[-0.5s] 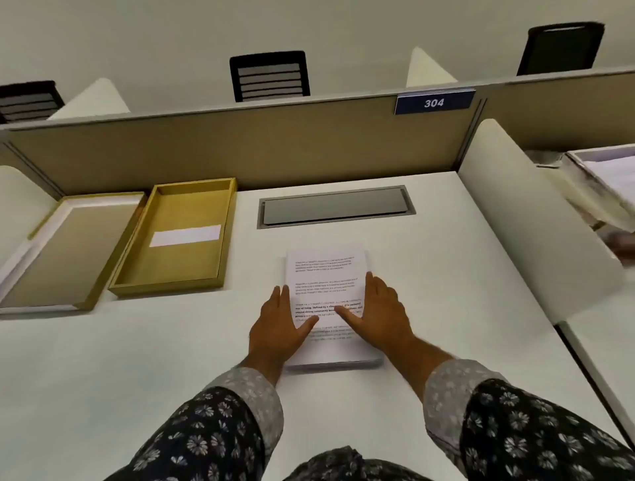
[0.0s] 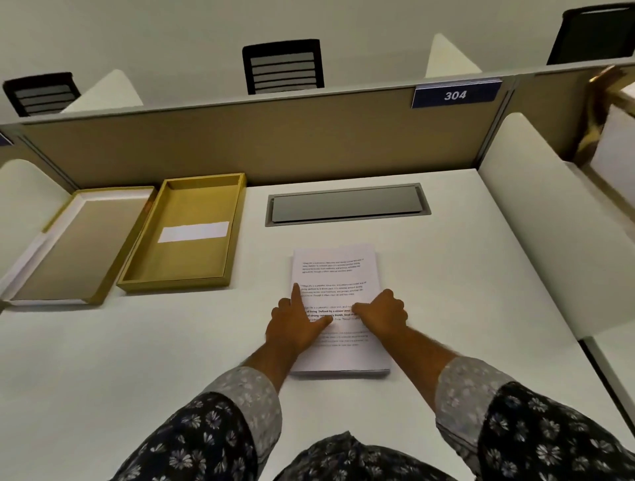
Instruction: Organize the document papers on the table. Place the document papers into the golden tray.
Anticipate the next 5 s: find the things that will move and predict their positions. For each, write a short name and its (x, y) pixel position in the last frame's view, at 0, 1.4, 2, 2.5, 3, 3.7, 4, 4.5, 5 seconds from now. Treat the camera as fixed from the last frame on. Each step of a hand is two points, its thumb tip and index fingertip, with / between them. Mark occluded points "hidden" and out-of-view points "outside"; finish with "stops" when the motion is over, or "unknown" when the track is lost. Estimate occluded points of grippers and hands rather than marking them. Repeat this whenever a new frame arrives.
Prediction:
stack of printed papers: (338, 308) (335, 293) (328, 321) (329, 311) (280, 285) (127, 232) (131, 211) (151, 219) (140, 219)
left hand: (331, 318)/(294, 285) (306, 286)/(290, 274) (305, 325)/(301, 307) (305, 341)/(300, 328) (260, 326)/(262, 310) (135, 270)/(141, 253) (139, 246)/(143, 229) (160, 251)/(161, 238) (154, 252)/(151, 246)
right hand: (351, 307)/(378, 300) (365, 296)/(366, 274) (368, 328)/(370, 302) (374, 340)/(364, 315) (331, 324)/(321, 305) (205, 270)/(209, 260) (196, 251)/(205, 238) (206, 256)/(216, 247) (197, 251)/(216, 236)

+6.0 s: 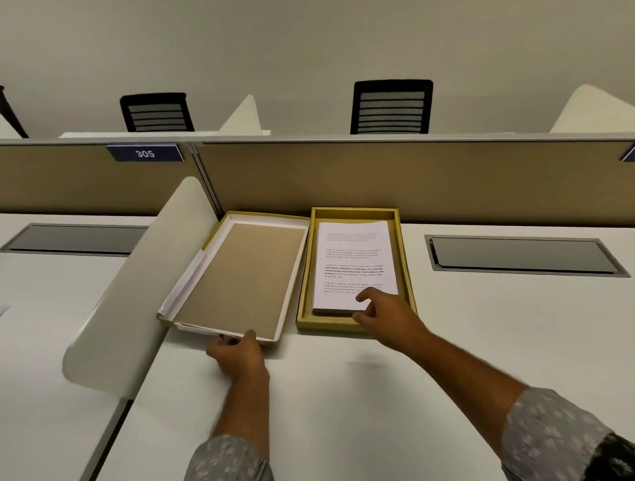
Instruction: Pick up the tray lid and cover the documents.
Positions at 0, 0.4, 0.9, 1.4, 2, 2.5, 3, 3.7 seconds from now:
golden tray lid: (241, 275) (258, 249) (337, 270) (355, 288) (355, 267) (355, 271) (355, 278) (356, 270)
left hand: (256, 332)/(228, 334) (289, 330)/(257, 315) (313, 361)/(318, 336) (309, 348)/(299, 328) (313, 307)/(301, 286) (336, 258)/(314, 243) (341, 244)/(316, 229) (346, 279)/(325, 262)
right hand: (352, 314)/(355, 300) (325, 279)/(324, 278) (407, 293)/(395, 310) (419, 351)/(418, 351) (409, 312)/(413, 306) (400, 266)/(409, 249) (390, 247)/(401, 230) (395, 281)/(409, 260)

